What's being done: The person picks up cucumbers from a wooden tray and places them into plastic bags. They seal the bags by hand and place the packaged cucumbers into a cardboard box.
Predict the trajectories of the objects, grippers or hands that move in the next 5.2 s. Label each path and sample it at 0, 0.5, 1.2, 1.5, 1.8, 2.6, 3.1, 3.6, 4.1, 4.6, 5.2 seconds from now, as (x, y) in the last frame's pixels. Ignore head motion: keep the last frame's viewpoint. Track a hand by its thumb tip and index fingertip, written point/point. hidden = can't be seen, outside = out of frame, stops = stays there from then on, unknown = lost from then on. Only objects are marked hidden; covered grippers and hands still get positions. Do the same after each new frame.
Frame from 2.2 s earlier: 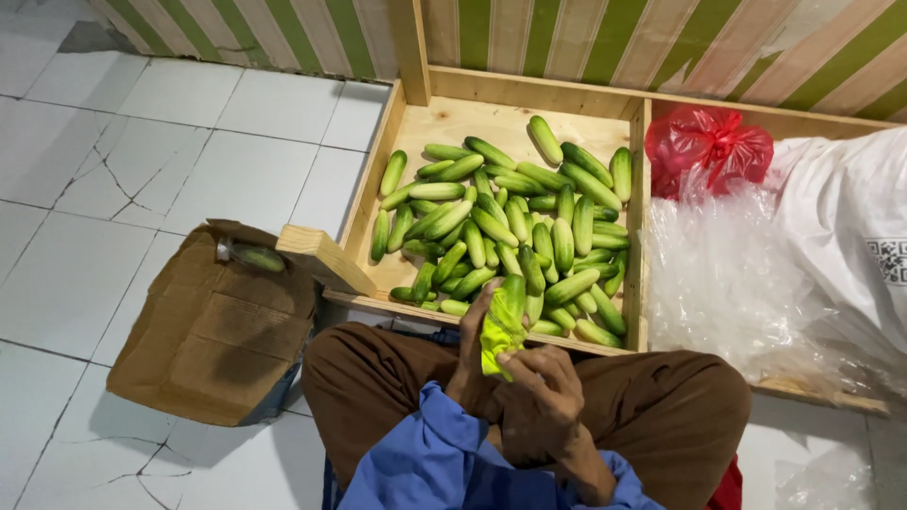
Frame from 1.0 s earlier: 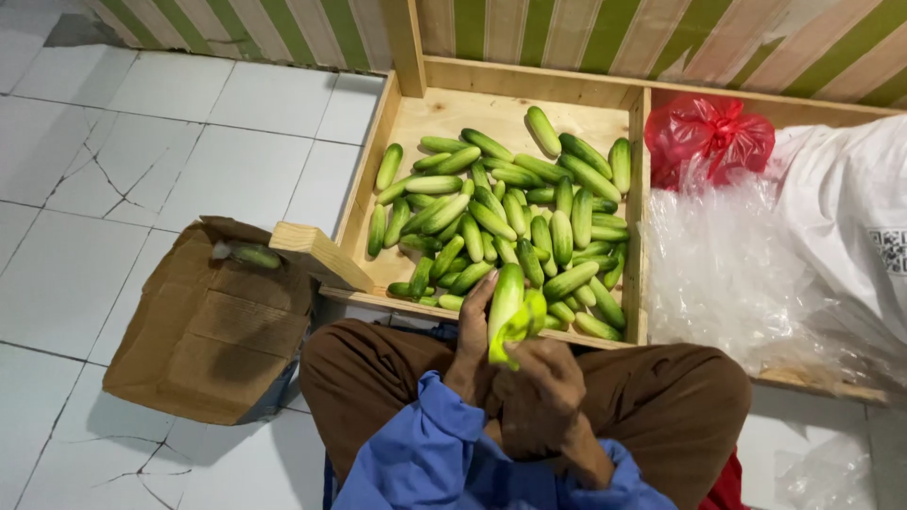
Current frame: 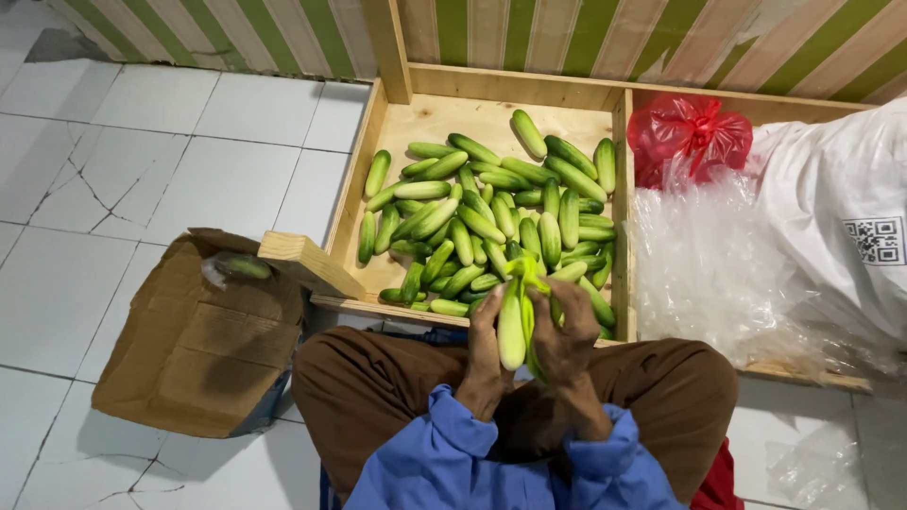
pale green cucumber: (512, 326) (497, 300) (522, 289) (570, 289) (606, 284) (557, 263) (523, 281) (524, 290) (608, 256) (577, 260) (576, 267)
neon yellow cloth: (530, 295) (509, 349) (521, 358) stops
clear plastic bag: hidden hidden hidden hidden (755, 284) (586, 224) (524, 221) (528, 234) (532, 273) (520, 273) (506, 273)
left hand: (503, 281)/(521, 281) (481, 261)/(497, 270) (510, 258)/(522, 266) (565, 252)/(582, 263) (610, 248)/(625, 260) (555, 232)/(564, 235) (521, 251)/(523, 241) (500, 264)/(506, 253) (508, 275)/(510, 269) (511, 270)/(485, 245) (537, 278)/(508, 275)
right hand: (532, 286)/(545, 280) (513, 348)/(510, 336) (621, 300)/(625, 292) (738, 255)/(769, 246) (745, 248)/(763, 248) (624, 306)/(612, 299) (528, 292)/(538, 270) (517, 300)/(530, 281) (572, 263)/(594, 244) (550, 273)/(569, 257) (538, 284)/(561, 261)

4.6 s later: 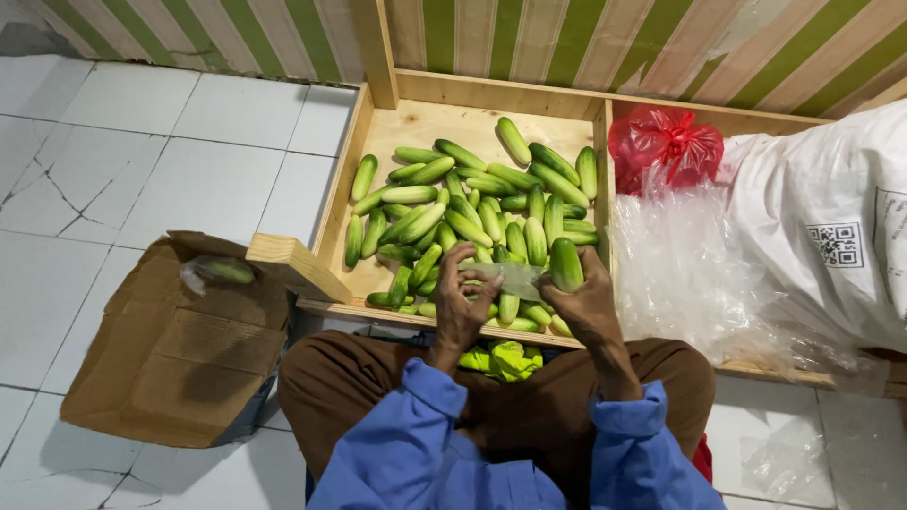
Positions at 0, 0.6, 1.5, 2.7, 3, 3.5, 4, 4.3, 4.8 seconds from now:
pale green cucumber: (565, 266) (565, 273) (571, 273) (529, 287) (531, 290) (533, 290) (529, 291) (522, 288) (517, 310)
clear plastic bag: (510, 279) (497, 279) (534, 289) (524, 282) (531, 286) (533, 282) (530, 286) (522, 282) (520, 302)
left hand: (501, 276)/(475, 252) (528, 284)/(500, 281) (518, 275)/(518, 272) (530, 303)/(516, 254) (515, 276)/(526, 267) (520, 267)/(524, 266) (522, 259)/(520, 260) (520, 249)/(518, 254) (527, 277)/(521, 265)
right hand: (540, 279)/(558, 263) (529, 289)/(550, 267) (563, 292)/(592, 251) (548, 278)/(550, 277) (567, 279)/(560, 279) (559, 269)/(561, 256) (552, 268)/(556, 258) (534, 279)/(533, 272) (536, 276)/(542, 267)

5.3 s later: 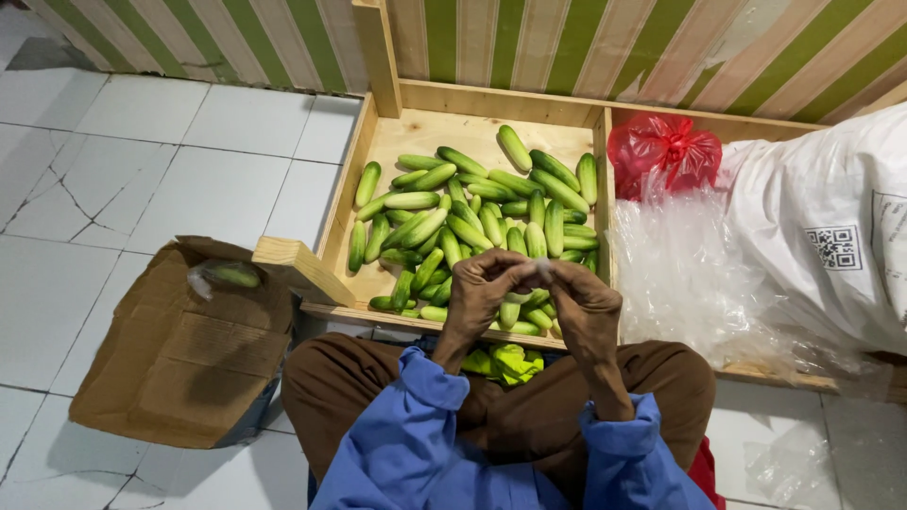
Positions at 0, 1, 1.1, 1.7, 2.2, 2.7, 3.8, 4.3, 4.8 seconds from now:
pale green cucumber: (522, 295) (521, 320) (520, 319) (517, 286) (480, 279) (502, 315) (501, 319) (470, 315) (301, 294)
clear plastic bag: (531, 280) (521, 314) (520, 314) (519, 288) (484, 285) (498, 307) (498, 312) (468, 308) (298, 291)
left hand: (533, 267)/(529, 262) (536, 280)/(528, 273) (530, 282)/(524, 270) (497, 277)/(525, 298) (494, 299)/(490, 301) (488, 285)/(492, 279) (496, 291)/(489, 275) (455, 283)/(455, 285) (264, 285)/(271, 287)
right hand: (535, 273)/(536, 263) (532, 293)/(528, 273) (531, 292)/(527, 277) (522, 291)/(521, 283) (502, 322)/(503, 315) (506, 294)/(502, 289) (500, 297)/(500, 284) (464, 286)/(470, 271) (303, 324)/(305, 280)

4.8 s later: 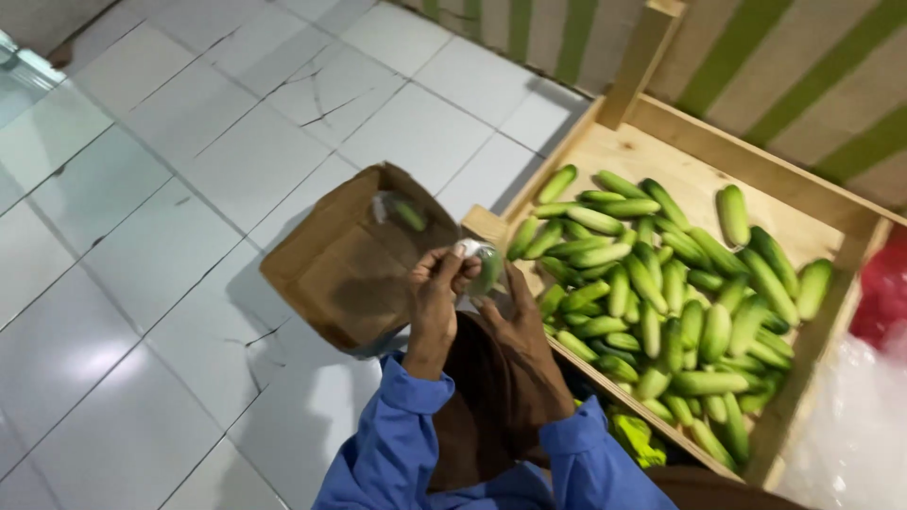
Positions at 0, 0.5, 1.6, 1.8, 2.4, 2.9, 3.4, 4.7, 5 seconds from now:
pale green cucumber: (485, 271) (387, 222) (391, 219) (390, 214) (392, 203) (397, 213) stops
clear plastic bag: (479, 265) (385, 221) (389, 218) (388, 213) (388, 203) (393, 211) stops
left hand: (461, 248)/(464, 252) (358, 201)/(356, 209) (365, 211)/(363, 218) (365, 208)/(364, 215) (373, 186)/(373, 198) (367, 206)/(369, 220) (372, 223)/(374, 217) (600, 334)/(609, 327) (599, 318)/(606, 296)
right hand: (475, 299)/(494, 259) (398, 229)/(402, 232) (404, 256)/(397, 237) (401, 251)/(399, 226) (403, 241)/(399, 218) (402, 252)/(398, 232) (406, 262)/(414, 255) (583, 363)/(585, 349) (624, 330)/(642, 312)

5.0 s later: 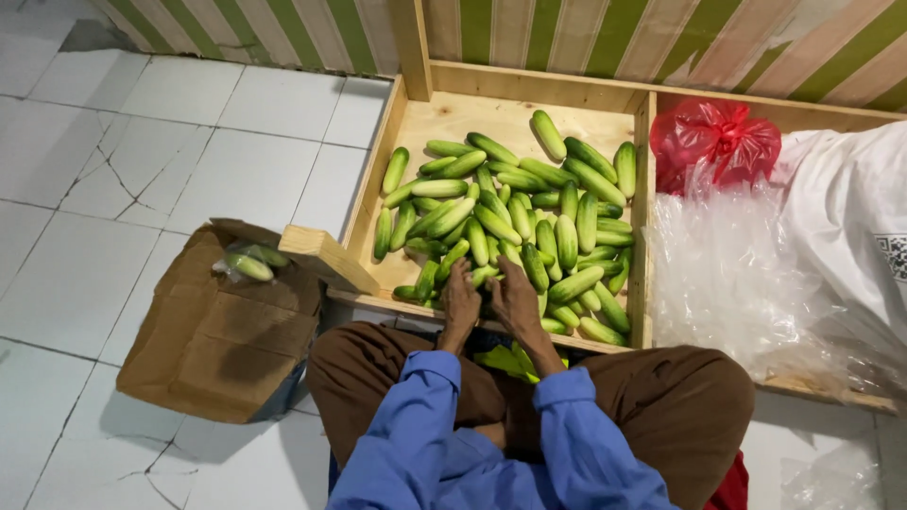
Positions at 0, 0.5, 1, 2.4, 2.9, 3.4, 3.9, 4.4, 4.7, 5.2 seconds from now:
neon yellow cloth: (510, 360) (510, 360) (510, 360) (489, 335) (525, 349) (528, 348) (526, 348) (524, 340) (549, 317) (544, 335)
green cucumber: hidden (454, 257) (467, 268) (505, 307) (508, 313) (514, 309) (519, 309) (518, 304) (527, 325) (521, 329)
left hand: (466, 279)/(465, 257) (460, 267)/(455, 258) (477, 260)/(464, 251) (490, 288)/(508, 281) (499, 291)/(521, 277) (500, 292)/(522, 278) (504, 290)/(523, 273) (503, 292)/(522, 275) (516, 295)/(532, 281) (511, 297)/(523, 293)
right hand: (489, 280)/(496, 258) (477, 256)/(485, 238) (497, 323)/(510, 298) (509, 370)/(501, 344) (507, 367)/(498, 361) (510, 371)/(506, 358) (520, 375)/(509, 360) (533, 368)/(525, 354) (562, 297)/(564, 287) (554, 314)/(557, 304)

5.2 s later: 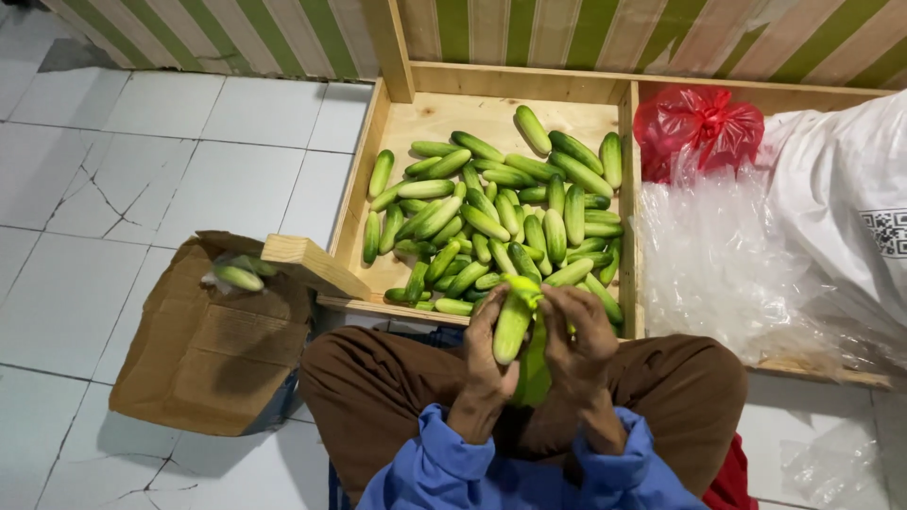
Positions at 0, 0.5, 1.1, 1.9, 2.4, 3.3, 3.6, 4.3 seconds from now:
neon yellow cloth: (531, 329) (529, 320) (526, 340) (520, 349) stops
green cucumber: (512, 324) (512, 330) (500, 299) (577, 285) (645, 271) (595, 240) (550, 245) (567, 274)
clear plastic bag: hidden hidden hidden hidden (762, 281) (656, 225) (566, 206) (529, 213)
left hand: (500, 293)/(512, 289) (504, 296)/(520, 295) (484, 281)/(500, 264) (573, 256)/(591, 264) (649, 243)/(654, 255) (592, 216)/(618, 212) (547, 221)/(560, 213) (503, 241)/(482, 218)
right hand: (543, 308)/(545, 297) (542, 319)/(541, 308) (520, 342)/(517, 336) (698, 275)/(720, 260) (773, 261)/(771, 261) (711, 273)/(705, 278) (641, 264)/(659, 248) (547, 288)/(553, 263)

